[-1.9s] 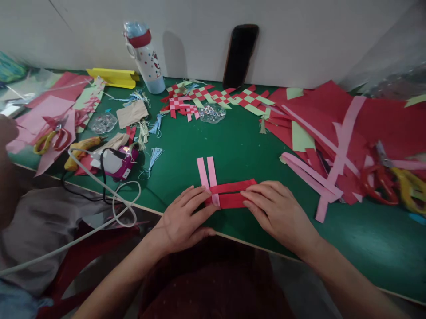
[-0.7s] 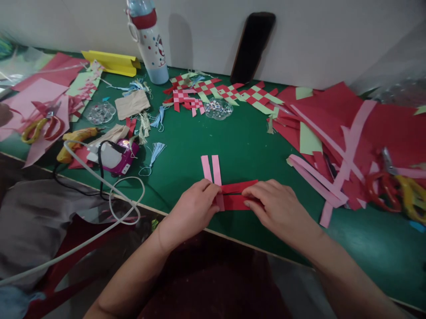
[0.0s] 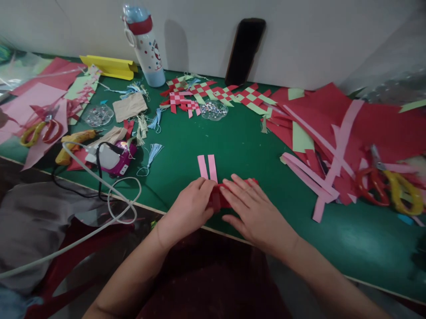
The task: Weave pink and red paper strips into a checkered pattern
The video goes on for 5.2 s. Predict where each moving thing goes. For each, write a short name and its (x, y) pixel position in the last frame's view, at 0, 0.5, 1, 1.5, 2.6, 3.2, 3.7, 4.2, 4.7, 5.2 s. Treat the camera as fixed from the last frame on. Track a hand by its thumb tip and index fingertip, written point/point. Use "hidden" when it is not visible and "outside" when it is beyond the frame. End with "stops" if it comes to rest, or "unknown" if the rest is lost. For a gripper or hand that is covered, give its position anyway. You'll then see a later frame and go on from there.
woven pink and red paper strips: (218, 191) (217, 193) (236, 232) (244, 208) (228, 192) (229, 191) (225, 196) (229, 197) (233, 206) (229, 195)
left hand: (212, 203)/(219, 192) (203, 197)/(209, 191) (222, 249)/(232, 220) (248, 217)/(239, 214) (215, 231)/(222, 211) (216, 234)/(221, 209) (219, 241)/(224, 218) (231, 233)/(231, 208) (236, 238)/(233, 218) (223, 206)/(219, 213)
right hand: (227, 213)/(223, 191) (218, 231)/(217, 193) (253, 237)/(232, 234) (251, 216)/(253, 216) (242, 190)/(232, 179) (237, 236)/(226, 221) (261, 241)/(236, 227) (249, 241)/(244, 219) (275, 238)/(254, 230) (316, 211)/(314, 192)

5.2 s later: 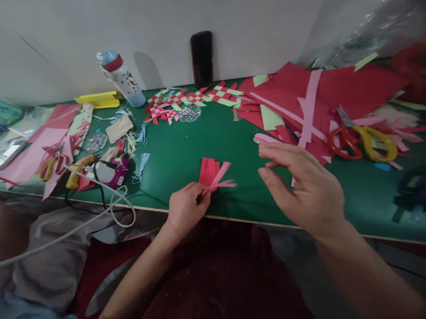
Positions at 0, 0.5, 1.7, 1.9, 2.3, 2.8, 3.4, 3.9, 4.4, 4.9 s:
woven pink and red paper strips: (210, 181) (201, 176) (195, 178) (195, 178) (195, 177) (191, 173) (188, 171) (187, 170) (188, 166) (191, 170)
left hand: (206, 191)/(205, 199) (203, 187)/(204, 189) (198, 180)/(197, 184) (198, 181)/(197, 184) (197, 181)/(196, 183) (191, 172)/(189, 172) (187, 171)/(186, 172) (190, 173)/(187, 171) (193, 173)/(189, 170) (197, 177)/(192, 168)
right hand: (261, 171)/(251, 155) (222, 201)/(212, 192) (208, 212)/(200, 198) (207, 211)/(200, 197) (207, 210)/(200, 195) (205, 206)/(198, 185) (201, 200)/(195, 182) (197, 194)/(192, 181) (200, 181)/(192, 171) (208, 172)/(200, 168)

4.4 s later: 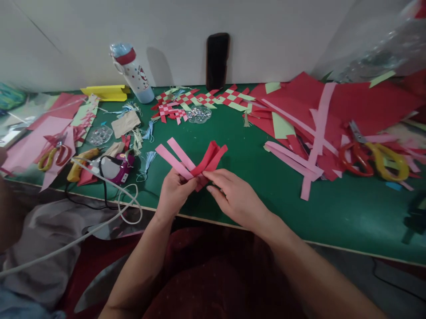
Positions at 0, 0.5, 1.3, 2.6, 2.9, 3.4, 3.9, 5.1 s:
woven pink and red paper strips: (198, 169) (200, 174) (207, 176) (209, 188) stops
left hand: (202, 177)/(198, 173) (206, 182)/(201, 172) (210, 188)/(208, 179) (201, 210)/(207, 201) (209, 219)/(210, 200) (209, 209)/(210, 198) (204, 193)/(206, 194) (200, 190)/(202, 192)
right hand: (210, 187)/(201, 175) (218, 177)/(209, 172) (219, 172)/(214, 172) (216, 183)/(219, 189) (216, 174)/(216, 174) (202, 162)/(200, 160) (207, 165)/(205, 164) (228, 196)/(223, 190)

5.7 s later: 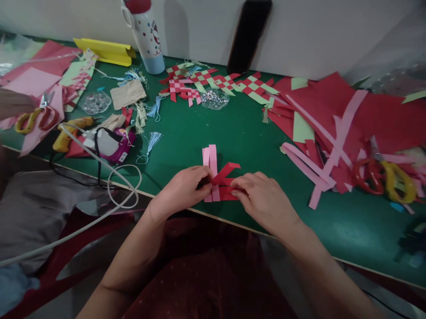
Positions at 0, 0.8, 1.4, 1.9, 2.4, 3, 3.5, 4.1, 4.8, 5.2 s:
woven pink and red paper strips: (218, 182) (218, 184) (219, 185) (217, 184) (217, 185) (223, 187) (226, 188) (223, 187) (218, 185) (218, 185)
left hand: (206, 184)/(210, 186) (210, 190)/(215, 195) (211, 188)/(214, 196) (207, 188)/(216, 195) (212, 191)/(213, 193) (211, 189)/(220, 189) (214, 189)/(224, 191) (212, 191)/(217, 195) (201, 190)/(213, 194) (199, 191)/(212, 194)
right hand: (235, 188)/(234, 190) (233, 187)/(234, 192) (226, 172)/(228, 178) (217, 159)/(222, 164) (235, 209)/(234, 211) (222, 229)/(218, 229) (224, 231)/(218, 230) (237, 220)/(233, 220) (227, 160)/(232, 164) (224, 159)/(225, 158)

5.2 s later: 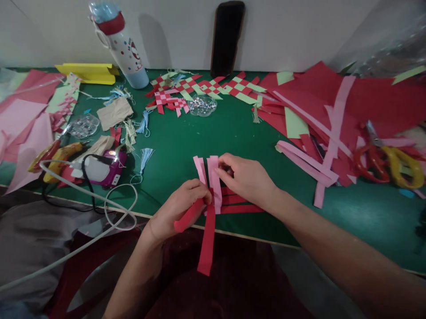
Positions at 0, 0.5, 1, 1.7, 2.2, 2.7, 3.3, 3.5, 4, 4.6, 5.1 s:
left hand: (198, 205)/(211, 207) (205, 203)/(212, 208) (208, 202)/(219, 201) (211, 200)/(219, 184) (210, 201)/(218, 190) (212, 200)/(218, 188) (206, 199)/(215, 199) (205, 200)/(214, 202) (203, 199)/(214, 200) (203, 199)/(213, 187) (201, 200)/(212, 188)
right hand: (218, 168)/(219, 166) (225, 221)/(217, 211) (232, 217)/(223, 208) (254, 205)/(246, 196) (254, 210)/(244, 193) (252, 197)/(256, 203) (250, 196)/(245, 188) (238, 178)/(232, 174) (216, 181)/(211, 161) (231, 214)/(214, 213) (222, 183)/(218, 183)

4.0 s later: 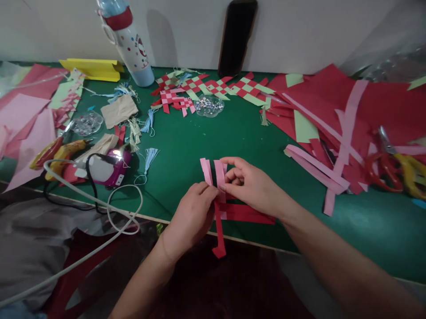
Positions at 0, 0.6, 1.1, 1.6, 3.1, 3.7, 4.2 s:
left hand: (209, 203)/(220, 205) (209, 203)/(220, 191) (206, 204)/(219, 192) (224, 218)/(226, 201) (217, 218)/(223, 202) (217, 218)/(219, 193) (226, 223)/(229, 201)
right hand: (223, 185)/(218, 164) (239, 220)/(221, 218) (229, 188)/(225, 187) (235, 189)/(232, 177) (244, 224)/(233, 207) stops

